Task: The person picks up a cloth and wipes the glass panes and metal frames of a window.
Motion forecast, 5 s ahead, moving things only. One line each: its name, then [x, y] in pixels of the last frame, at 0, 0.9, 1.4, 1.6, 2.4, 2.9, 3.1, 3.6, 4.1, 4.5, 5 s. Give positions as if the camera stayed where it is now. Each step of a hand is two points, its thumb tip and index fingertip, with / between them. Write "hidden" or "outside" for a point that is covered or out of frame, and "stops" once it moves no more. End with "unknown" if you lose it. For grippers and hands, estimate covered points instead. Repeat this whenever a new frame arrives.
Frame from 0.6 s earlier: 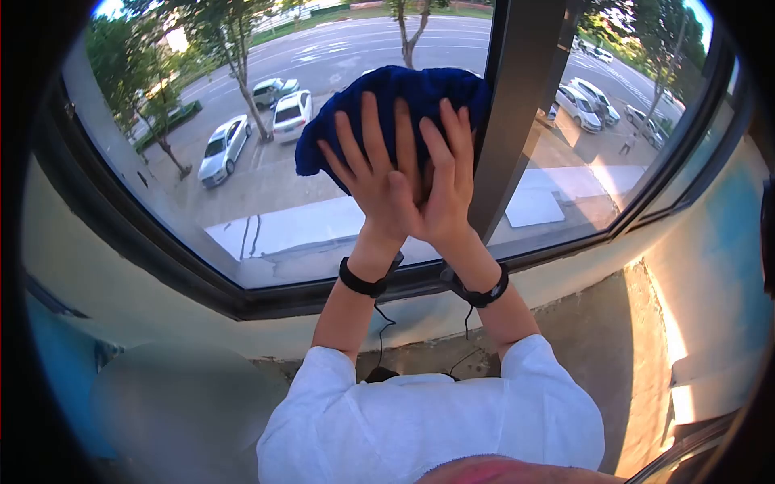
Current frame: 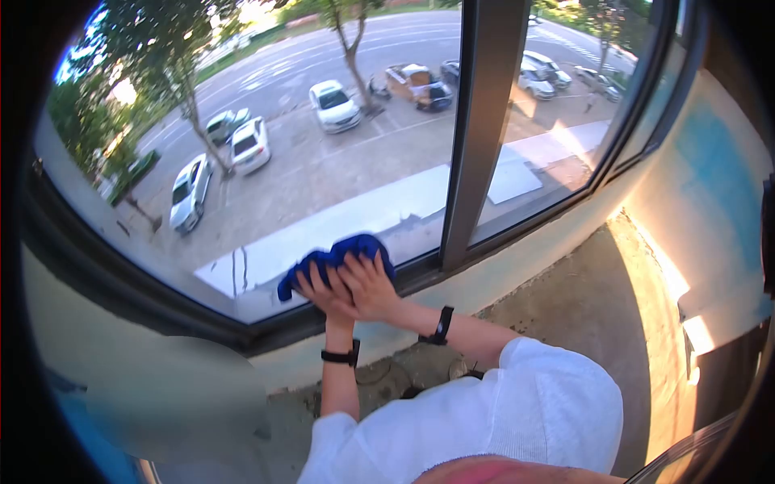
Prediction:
dark blue cloth: [337, 266] [563, 168] [538, 147] [505, 198] [611, 116] [605, 122] [567, 125] [508, 163] [622, 111] [586, 103] [559, 120]
left hand: [346, 269]/[329, 263] [565, 180]/[583, 168] [539, 157]/[539, 133] [506, 208]/[500, 190] [614, 120]/[613, 102] [608, 129]/[608, 110] [567, 134]/[563, 107] [506, 172]/[494, 155] [625, 123]/[626, 105] [587, 118]/[584, 90] [555, 125]/[552, 101]
right hand: [333, 301]/[338, 267] [544, 227]/[567, 179] [546, 174]/[550, 145] [512, 220]/[514, 196] [620, 132]/[619, 112] [613, 138]/[614, 115] [576, 146]/[573, 119] [509, 209]/[506, 175] [634, 133]/[636, 109] [588, 132]/[591, 103] [557, 157]/[565, 121]

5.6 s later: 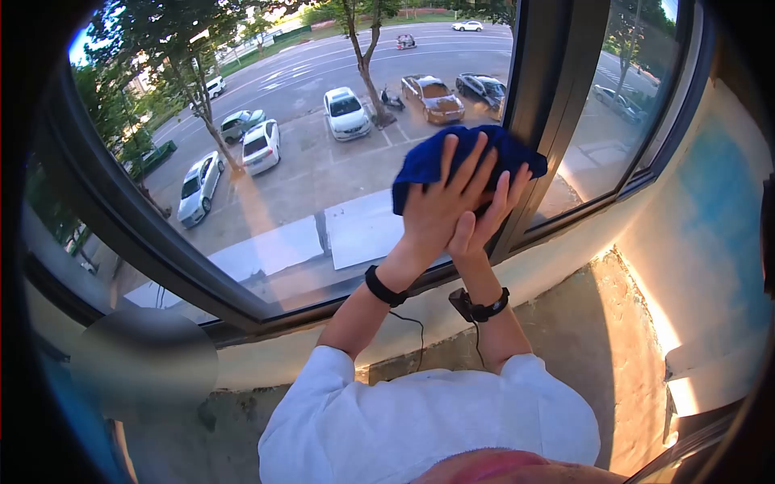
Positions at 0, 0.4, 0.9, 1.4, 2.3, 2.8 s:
dark blue cloth: [467, 169] [216, 229] [418, 134] [271, 175] [467, 159] [198, 246]
left hand: [489, 186]/[488, 147] [236, 203]/[197, 185] [468, 142]/[448, 101] [298, 183]/[270, 146] [503, 177]/[495, 140] [203, 238]/[166, 238]
right hand: [470, 211]/[509, 169] [202, 279]/[182, 250] [436, 169]/[485, 114] [275, 221]/[295, 154] [483, 194]/[524, 157] [193, 285]/[178, 255]

